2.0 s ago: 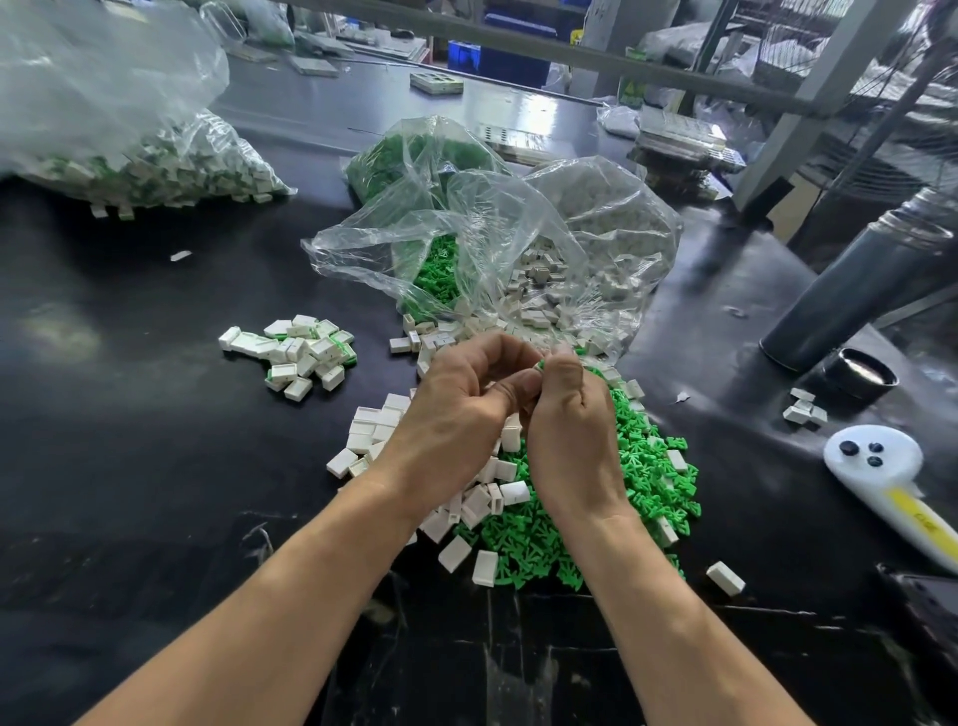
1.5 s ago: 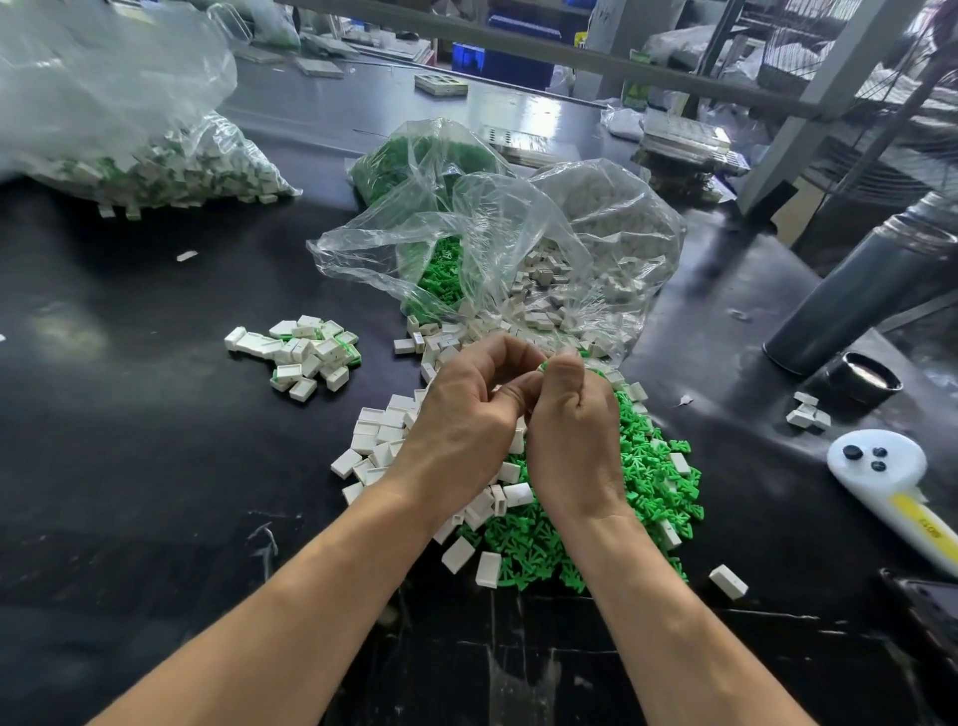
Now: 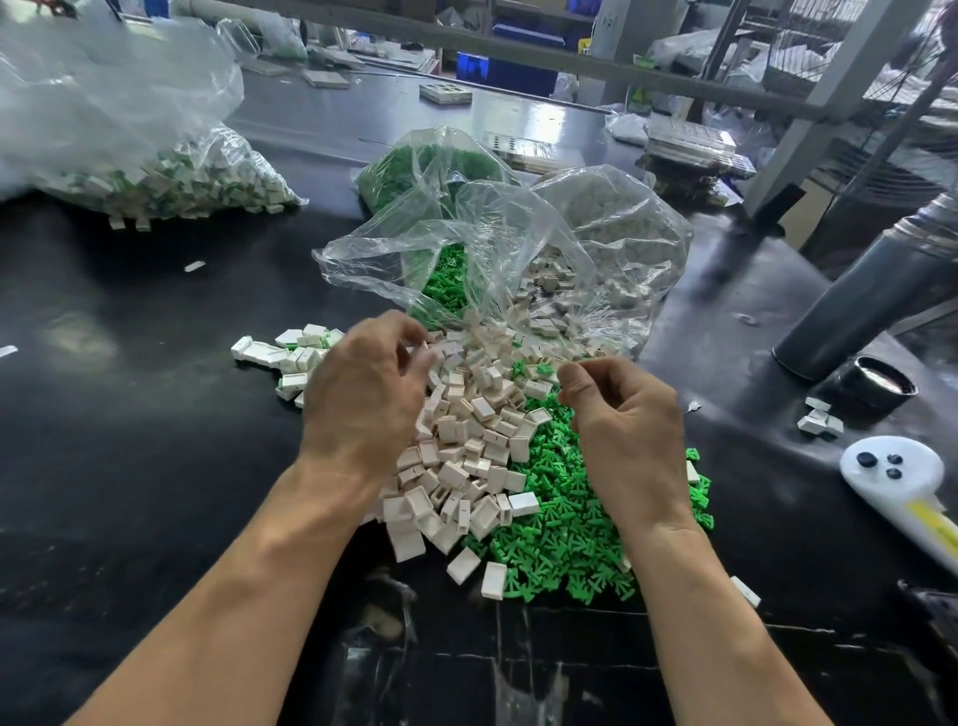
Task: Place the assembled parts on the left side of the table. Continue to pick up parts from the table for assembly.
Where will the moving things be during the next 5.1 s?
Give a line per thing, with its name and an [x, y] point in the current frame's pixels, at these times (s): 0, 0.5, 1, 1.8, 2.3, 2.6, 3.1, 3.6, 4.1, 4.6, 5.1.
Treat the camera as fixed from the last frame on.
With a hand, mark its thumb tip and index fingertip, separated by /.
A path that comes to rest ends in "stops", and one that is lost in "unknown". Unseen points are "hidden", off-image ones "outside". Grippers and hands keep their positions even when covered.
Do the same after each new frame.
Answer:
white plastic housing with green insert: [440, 372] [375, 376] stops
white plastic housing: hidden hidden hidden [441, 369] [485, 364] [504, 365] [508, 366] [515, 374] [519, 369] [519, 377] [521, 383]
green plastic insert: hidden hidden hidden hidden [543, 373] [521, 372] [535, 363] [533, 367] [544, 358] [537, 367] [531, 375]
left hand: [436, 346]/[425, 333] [360, 351]/[363, 346] [443, 380]/[446, 380] [433, 362]/[447, 354] [483, 365]/[484, 344] [503, 369]/[502, 347] [515, 374]/[517, 352] [521, 383]/[526, 364] [520, 384]/[529, 358] [523, 389]/[526, 368] [529, 395]/[527, 380]
right hand: [566, 363]/[561, 385] [570, 376]/[571, 395] [544, 420]/[561, 408] [559, 403]/[557, 399] [549, 383]/[545, 366] [535, 381]/[523, 363] [536, 376]/[536, 351] [545, 367]/[536, 356] [546, 368]/[549, 360] [550, 364]/[547, 358] [540, 366]/[542, 362]

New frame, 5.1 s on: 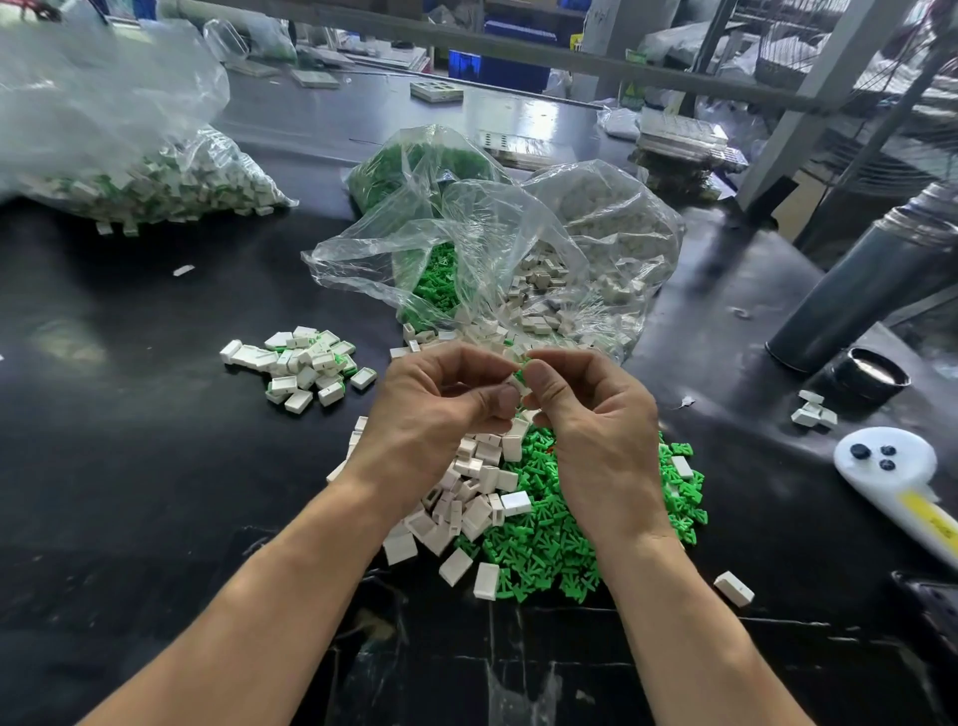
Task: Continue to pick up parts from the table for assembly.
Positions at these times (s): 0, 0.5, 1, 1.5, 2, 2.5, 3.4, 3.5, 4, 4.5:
white plastic housing: [510, 382] [508, 382] [499, 381] [497, 391] [491, 386] [526, 373] [536, 380] [538, 379] [532, 378] [508, 362]
green plastic insert: [521, 374] [517, 370] [510, 381] [508, 391] [503, 384] [539, 369] [546, 377] [545, 375] [541, 374] [515, 360]
left hand: [519, 394]/[516, 379] [513, 391]/[511, 379] [494, 390]/[501, 375] [490, 400]/[505, 387] [481, 392]/[495, 378] [527, 382]/[527, 374] [545, 387]/[549, 386] [548, 384]/[552, 384] [542, 384]/[548, 383] [522, 367]/[516, 365]
right hand: [529, 365]/[532, 361] [527, 371]/[525, 372] [512, 393]/[516, 388] [511, 403]/[512, 404] [507, 398]/[503, 396] [560, 334]/[506, 416] [560, 351]/[490, 384] [562, 353]/[493, 386] [560, 354]/[490, 399] [527, 346]/[518, 363]

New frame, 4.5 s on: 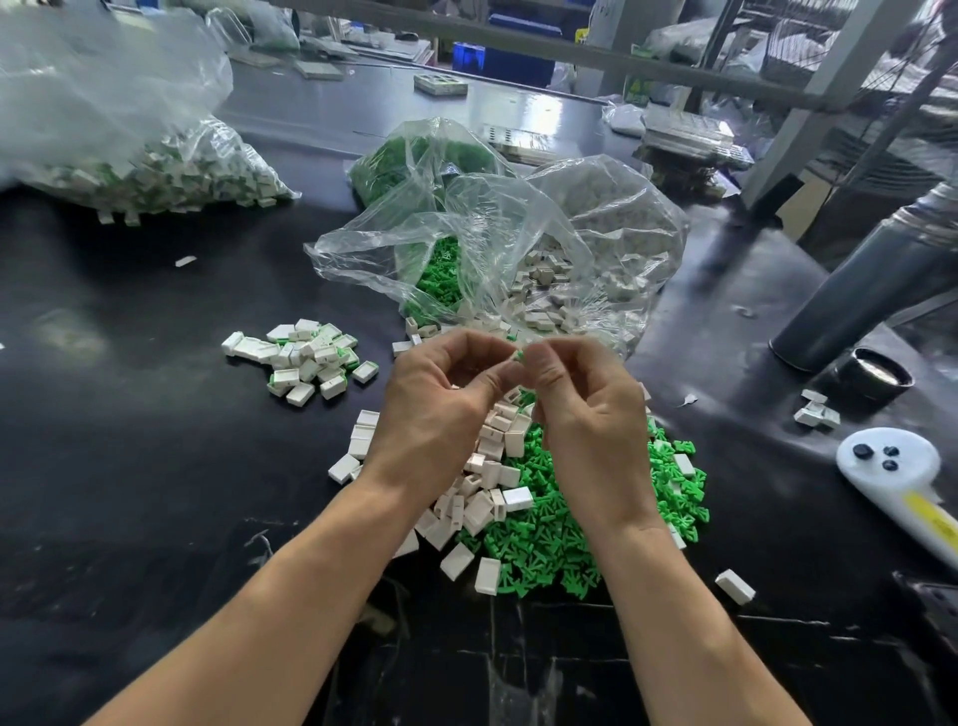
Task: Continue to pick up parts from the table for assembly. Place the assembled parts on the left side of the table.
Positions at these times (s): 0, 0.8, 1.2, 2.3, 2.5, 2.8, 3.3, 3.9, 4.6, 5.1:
white plastic housing: [513, 356] hidden hidden hidden hidden hidden hidden [354, 369] stops
white plastic housing: hidden hidden hidden hidden [406, 398] [415, 394] [411, 368] [484, 349] [505, 361] [504, 370]
green plastic insert: hidden hidden hidden hidden hidden hidden hidden [559, 371] [525, 360] [517, 370]
left hand: [526, 362]/[520, 360] [453, 358]/[449, 336] [370, 360]/[365, 352] [384, 383]/[397, 391] [391, 377]/[400, 386] [418, 381]/[409, 391] [414, 365]/[407, 361] [490, 356]/[480, 342] [509, 373]/[500, 360] [504, 383]/[503, 370]
right hand: [531, 341]/[522, 357] [554, 345]/[538, 376] [561, 350]/[551, 389] [550, 367]/[552, 395] [552, 368]/[552, 389] [575, 380]/[573, 380] [549, 403]/[552, 403] [569, 370]/[563, 356] [545, 363]/[535, 356] [524, 375]/[519, 368]

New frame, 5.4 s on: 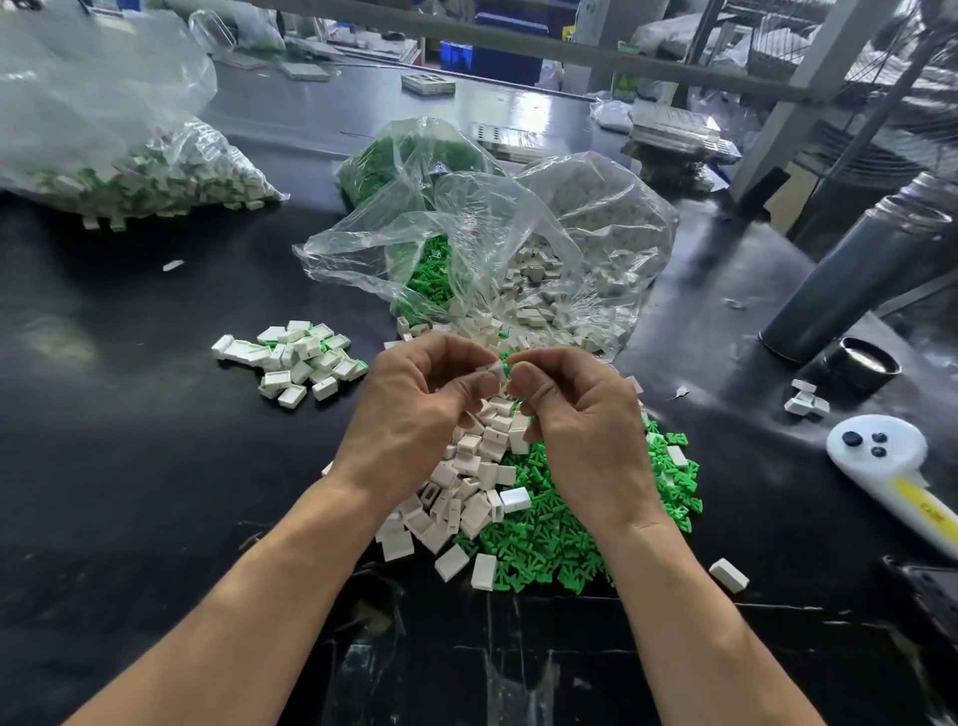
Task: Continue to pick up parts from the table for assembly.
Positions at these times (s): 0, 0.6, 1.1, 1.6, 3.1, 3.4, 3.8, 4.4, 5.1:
white plastic housing: [493, 370] [491, 378] [486, 390] [498, 374] [548, 379] [543, 381] [541, 384] [527, 372] [509, 383]
green plastic insert: [506, 367] [500, 377] [496, 385] [508, 367] [560, 368] [555, 373] [552, 373] [546, 368] [525, 382]
left hand: [494, 379]/[493, 368] [459, 392]/[487, 376] [472, 396]/[492, 386] [492, 381]/[496, 367] [550, 394]/[546, 374] [548, 395]/[545, 378] [548, 394]/[545, 378] [539, 382]/[531, 367] [525, 388]/[518, 368]
right hand: [517, 369]/[510, 366] [512, 383]/[504, 376] [507, 389]/[505, 385] [516, 372]/[506, 372] [573, 334]/[500, 374] [565, 346]/[502, 394] [558, 355]/[503, 408] [582, 330]/[521, 399] [530, 361]/[523, 385]

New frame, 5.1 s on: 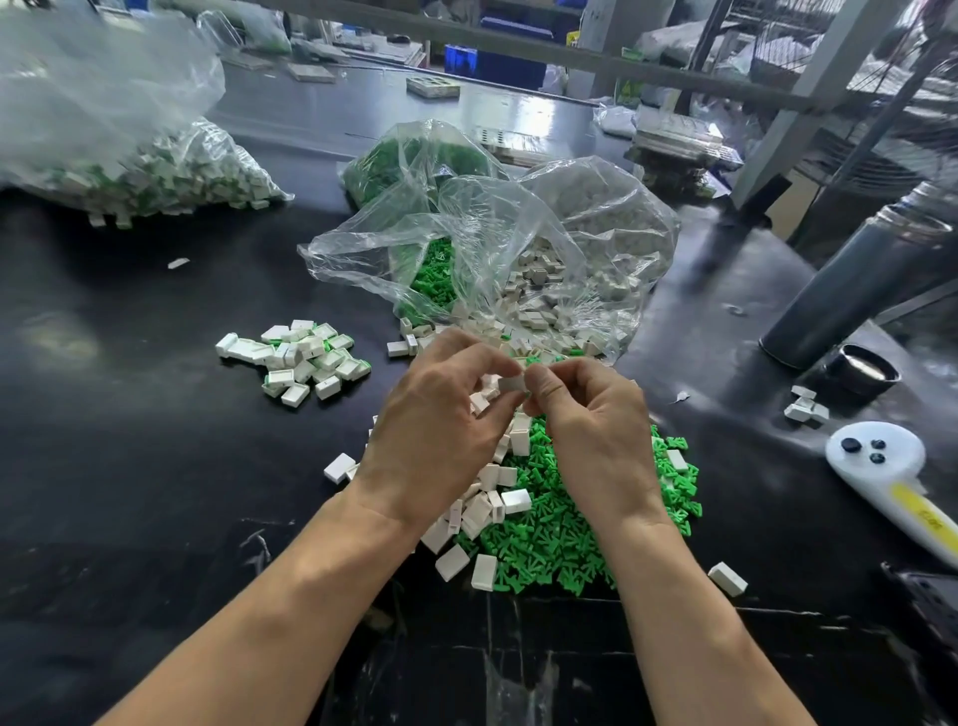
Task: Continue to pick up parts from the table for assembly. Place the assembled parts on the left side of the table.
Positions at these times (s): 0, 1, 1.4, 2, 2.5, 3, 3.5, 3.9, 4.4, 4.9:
white plastic housing: [512, 383] [384, 352] [340, 341] stops
white plastic housing: hidden hidden [443, 374] [457, 352] [479, 342] [488, 352] [495, 364] [502, 369] [508, 371] [496, 372]
green plastic insert: hidden hidden hidden hidden [546, 358] [533, 358] [524, 368] [520, 367] [522, 362] [508, 370]
left hand: [527, 389]/[521, 369] [372, 355]/[359, 335] [435, 374]/[449, 356] [459, 356]/[460, 345] [479, 351]/[474, 333] [484, 355]/[477, 348] [505, 383]/[504, 348] [507, 384]/[513, 356] [511, 378]/[512, 355] [501, 380]/[502, 369]
right hand: [532, 363]/[525, 386] [573, 359]/[570, 394] [557, 395]/[563, 387] [560, 392]/[559, 391] [554, 366]/[547, 349] [543, 364]/[536, 352] [536, 368]/[533, 350] [528, 367]/[525, 360] [528, 366]/[530, 360] [513, 380]/[512, 372]

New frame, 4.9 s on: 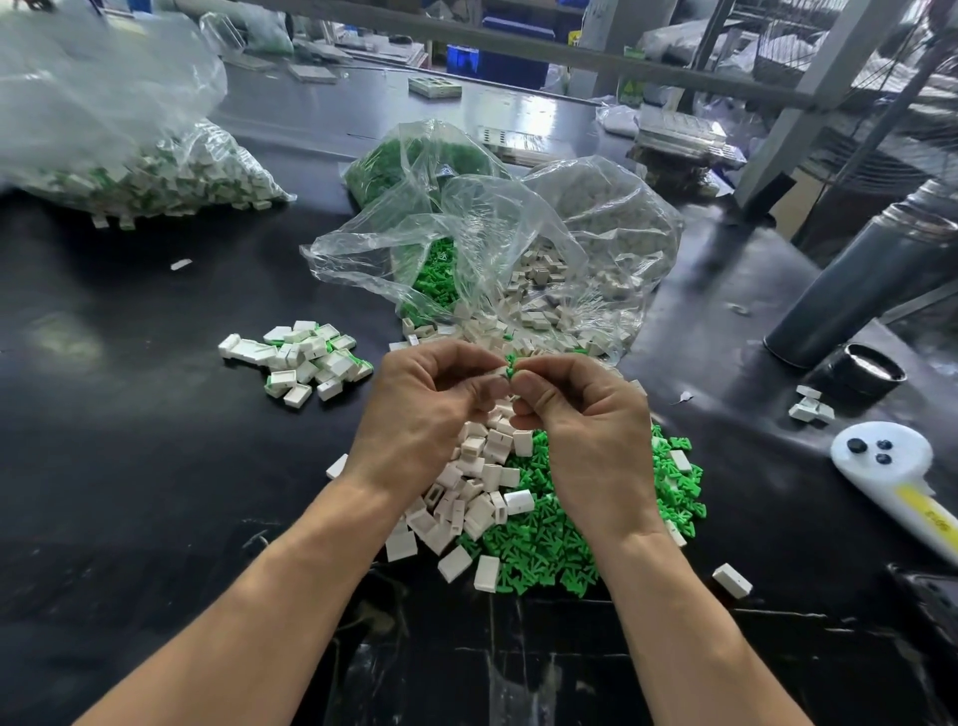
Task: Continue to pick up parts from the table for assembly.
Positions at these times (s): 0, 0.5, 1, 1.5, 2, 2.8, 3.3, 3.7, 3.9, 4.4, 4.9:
white plastic housing: [498, 373] [497, 383] [503, 364] [542, 377] [538, 376] [545, 378] [544, 378] [527, 366] [510, 359] [510, 371] hidden
green plastic insert: [510, 371] [506, 381] [520, 362] [554, 376] [549, 376] [551, 372] [543, 368] [537, 365] [519, 357] [523, 365] hidden
left hand: [503, 381]/[504, 370] [489, 392]/[505, 375] [502, 377]/[508, 364] [543, 390]/[543, 386] [539, 385]/[536, 380] [551, 386]/[552, 381] [550, 387]/[552, 384] [534, 380]/[531, 372] [518, 369]/[512, 362] [520, 384]/[517, 360] [446, 370]/[438, 356]
right hand: [515, 381]/[514, 373] [511, 388]/[510, 381] [545, 352]/[520, 357] [570, 338]/[504, 395] [564, 333]/[502, 405] [563, 349]/[501, 393] [562, 350]/[493, 382] [571, 332]/[509, 396] [540, 351]/[527, 359] [527, 365]/[522, 371] [546, 362]/[542, 375]

